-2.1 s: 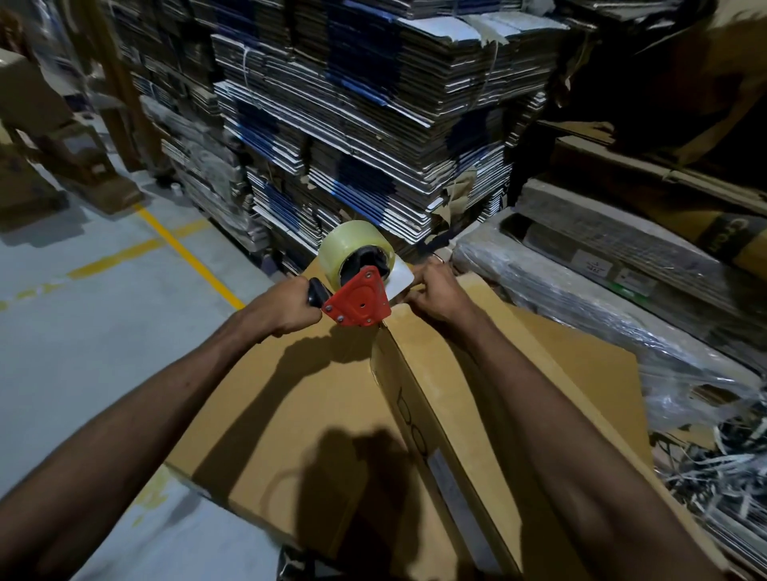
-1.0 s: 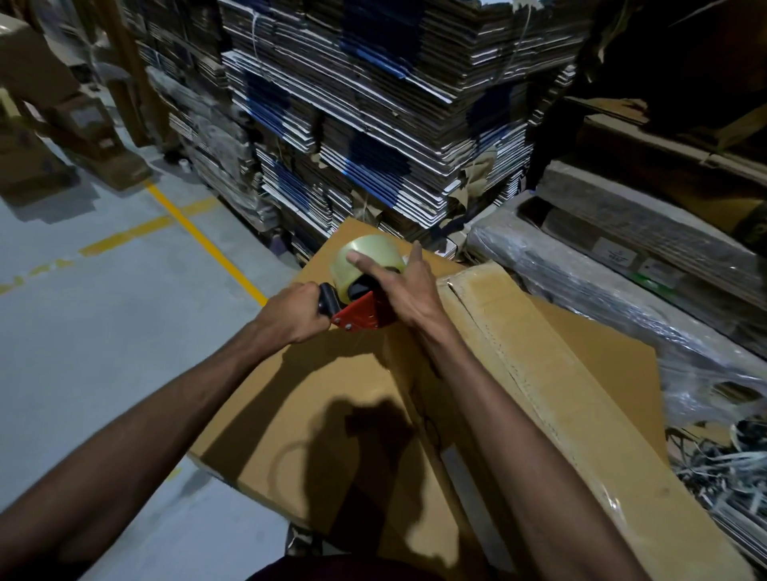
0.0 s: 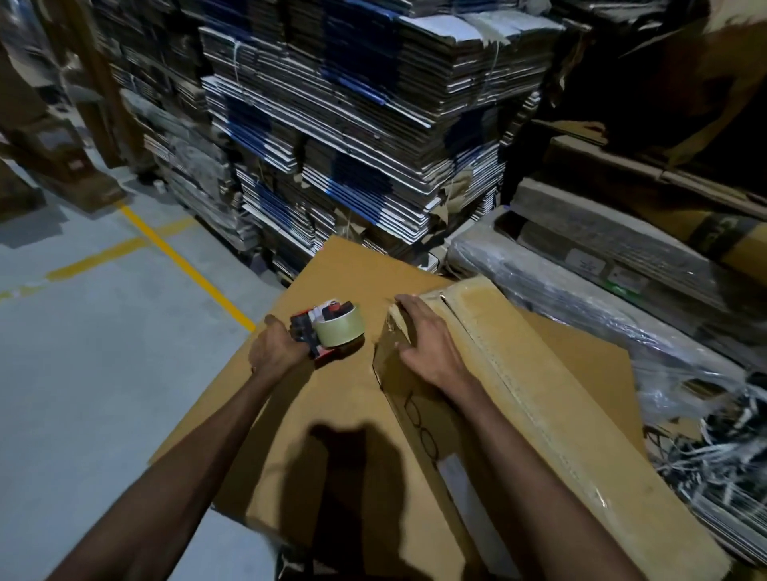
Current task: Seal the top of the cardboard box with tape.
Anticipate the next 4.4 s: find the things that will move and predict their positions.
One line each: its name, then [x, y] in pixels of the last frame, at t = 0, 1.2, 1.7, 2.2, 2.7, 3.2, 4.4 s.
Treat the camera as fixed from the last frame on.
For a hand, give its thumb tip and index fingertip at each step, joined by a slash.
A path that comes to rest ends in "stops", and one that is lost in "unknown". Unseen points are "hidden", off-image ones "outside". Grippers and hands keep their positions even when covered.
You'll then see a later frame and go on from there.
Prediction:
long cardboard box printed boAt: [527, 425] [522, 423] [521, 428] [520, 427] [511, 431] [503, 421] [486, 415]
left hand: [310, 341]/[281, 335] [380, 300]/[382, 310] [383, 317]/[386, 329] [388, 309]/[391, 295] [407, 291]/[397, 308] [433, 278]/[421, 293] [453, 273]/[458, 277]
right hand: [398, 344]/[403, 296] [396, 322]/[408, 297] [396, 323]/[406, 299] [408, 315]/[399, 298] [410, 291]/[410, 309] [483, 270]/[483, 292] [487, 279]/[485, 283]

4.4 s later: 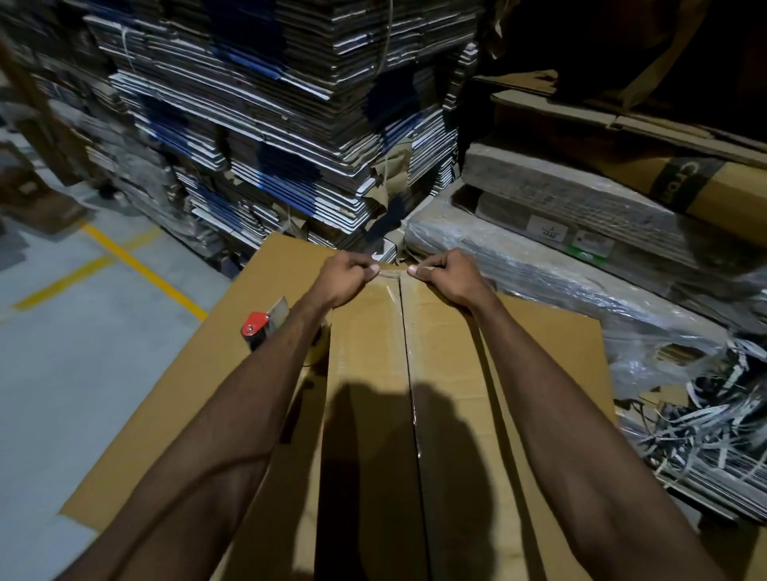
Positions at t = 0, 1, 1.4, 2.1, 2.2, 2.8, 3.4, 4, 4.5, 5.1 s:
red tape dispenser with clear tape roll: [265, 328] [265, 328] [265, 328] [265, 328] [265, 328] [265, 328] [265, 328] [265, 328] [283, 334] [285, 330]
long cardboard box printed boAt: [413, 425] [426, 477] outside outside outside outside [536, 580] [477, 513] [437, 481] [451, 490]
left hand: [374, 266]/[383, 269] [380, 409]/[361, 362] outside outside outside [339, 580]/[333, 526] [358, 412]/[344, 417] [380, 336]/[369, 322] [302, 338]/[301, 340] [264, 357]/[260, 365]
right hand: [411, 267]/[413, 272] [459, 401]/[466, 359] outside/[511, 549] outside outside outside [382, 464]/[383, 439] [384, 365]/[420, 321] [374, 333]/[408, 298] [303, 358]/[323, 323]

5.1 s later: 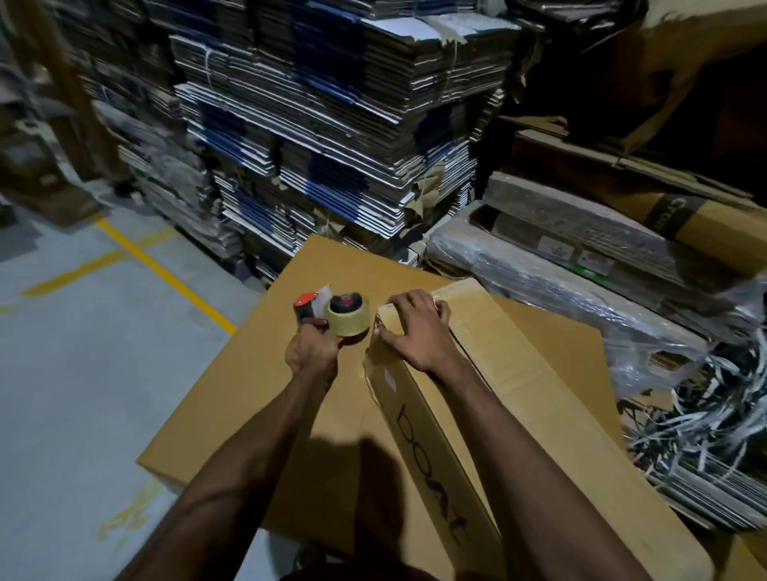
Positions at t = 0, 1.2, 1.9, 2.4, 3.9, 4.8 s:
red tape dispenser with clear tape roll: [328, 316] [373, 237] [427, 232] [414, 249] [401, 280] [339, 301]
left hand: [329, 330]/[323, 337] [394, 279]/[377, 282] [415, 287]/[405, 285] [388, 303]/[388, 307] [375, 320]/[375, 317] [300, 342]/[289, 337]
right hand: [376, 326]/[389, 300] [450, 284]/[460, 273] [462, 267]/[451, 271] [492, 253]/[495, 261] [447, 275]/[464, 289] [445, 284]/[464, 290]

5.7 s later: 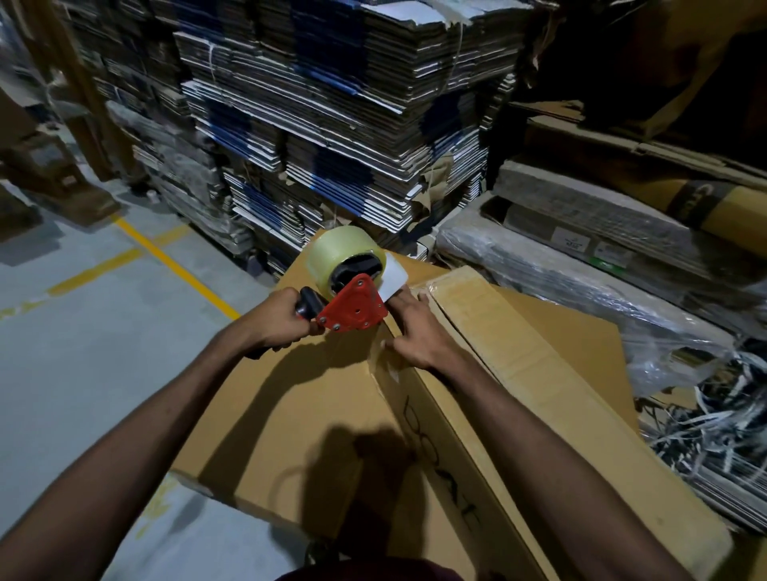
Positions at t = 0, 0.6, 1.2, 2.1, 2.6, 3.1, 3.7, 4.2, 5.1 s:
red tape dispenser with clear tape roll: [348, 290] [358, 286] [360, 284] [330, 319] stops
long cardboard box printed boAt: [515, 419] [519, 405] [524, 394] [527, 389] [521, 390] [515, 391] [489, 386] [489, 386] [495, 391]
left hand: [324, 327]/[310, 330] [318, 320]/[315, 316] [316, 311]/[312, 310] [327, 346]/[321, 340] [404, 280]/[400, 283] [395, 286]/[387, 292] [399, 282]/[394, 285] [395, 281]/[390, 304] [414, 266]/[406, 278]
right hand: [386, 345]/[377, 297] [394, 327]/[384, 291] [350, 266]/[396, 245] [389, 320]/[392, 278] [415, 285]/[404, 282] [399, 279]/[408, 294] [438, 254]/[448, 275] [463, 253]/[456, 259] [460, 250]/[453, 256]

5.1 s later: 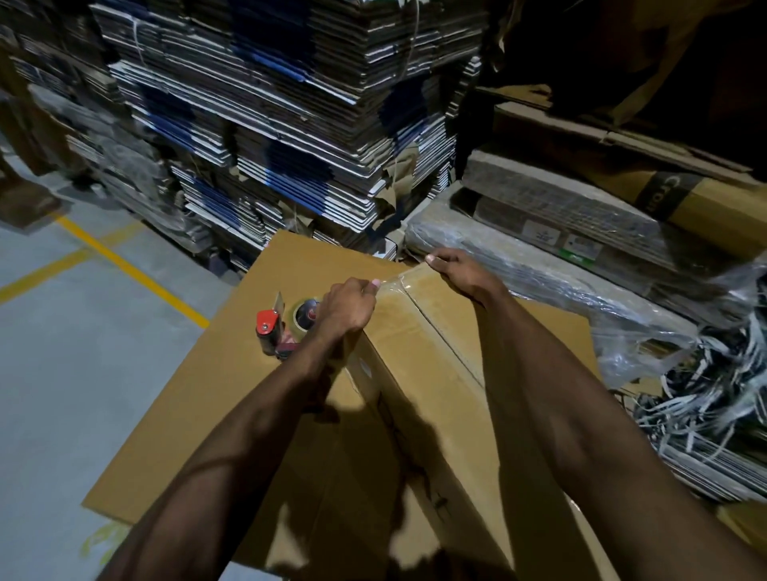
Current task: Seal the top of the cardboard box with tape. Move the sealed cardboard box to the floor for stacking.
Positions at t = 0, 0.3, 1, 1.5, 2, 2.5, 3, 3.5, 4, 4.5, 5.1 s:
long cardboard box printed boAt: [467, 413] [415, 403] [413, 395] [431, 452] outside outside [446, 497] outside hidden hidden outside
left hand: [377, 277]/[371, 288] [389, 250]/[382, 249] [387, 250]/[374, 228] [369, 382]/[370, 351] outside outside [389, 424]/[365, 384] [369, 481]/[332, 437] outside outside outside
right hand: [427, 256]/[420, 263] [451, 253]/[454, 268] [464, 250]/[475, 242] [459, 389]/[467, 354] outside outside [460, 426]/[473, 382] [440, 478]/[455, 398] outside outside outside

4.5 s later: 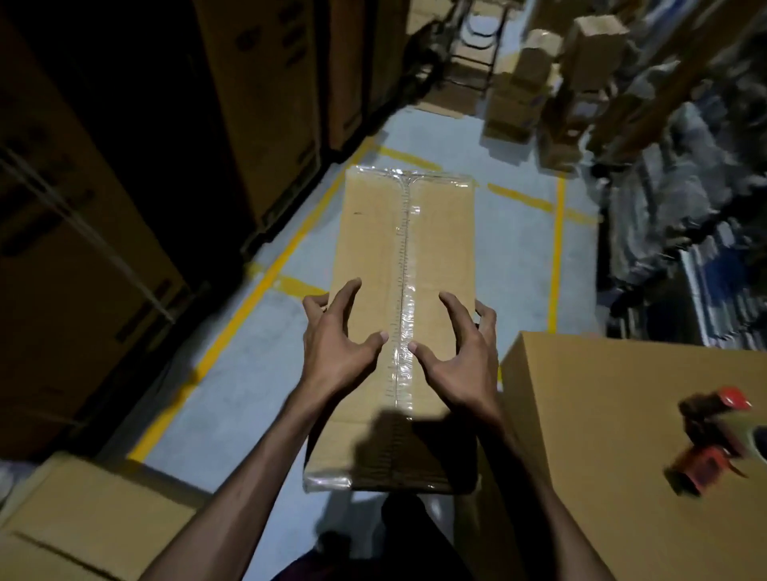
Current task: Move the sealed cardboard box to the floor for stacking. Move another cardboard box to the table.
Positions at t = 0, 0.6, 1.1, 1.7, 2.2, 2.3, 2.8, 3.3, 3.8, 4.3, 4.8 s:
long cardboard box printed boAt: [399, 323] [349, 241] [332, 188] [321, 170] [318, 218] [314, 224] [301, 227] stops
left hand: [385, 331]/[357, 280] [348, 231]/[310, 208] [327, 181]/[298, 167] [323, 155]/[298, 163] [320, 215]/[304, 216] [317, 224]/[302, 223] [318, 219]/[308, 221] [330, 191]/[319, 197] [304, 257]/[296, 263] [219, 349]/[210, 357] [76, 453]/[69, 461]
right hand: [412, 341]/[443, 292] [363, 227]/[367, 187] [345, 178]/[338, 153] [331, 149]/[322, 146] [329, 207]/[318, 199] [326, 214]/[316, 206] [331, 211]/[322, 207] [329, 176]/[322, 184] [304, 248]/[289, 257] [211, 340]/[198, 353] [92, 427]/[81, 435]

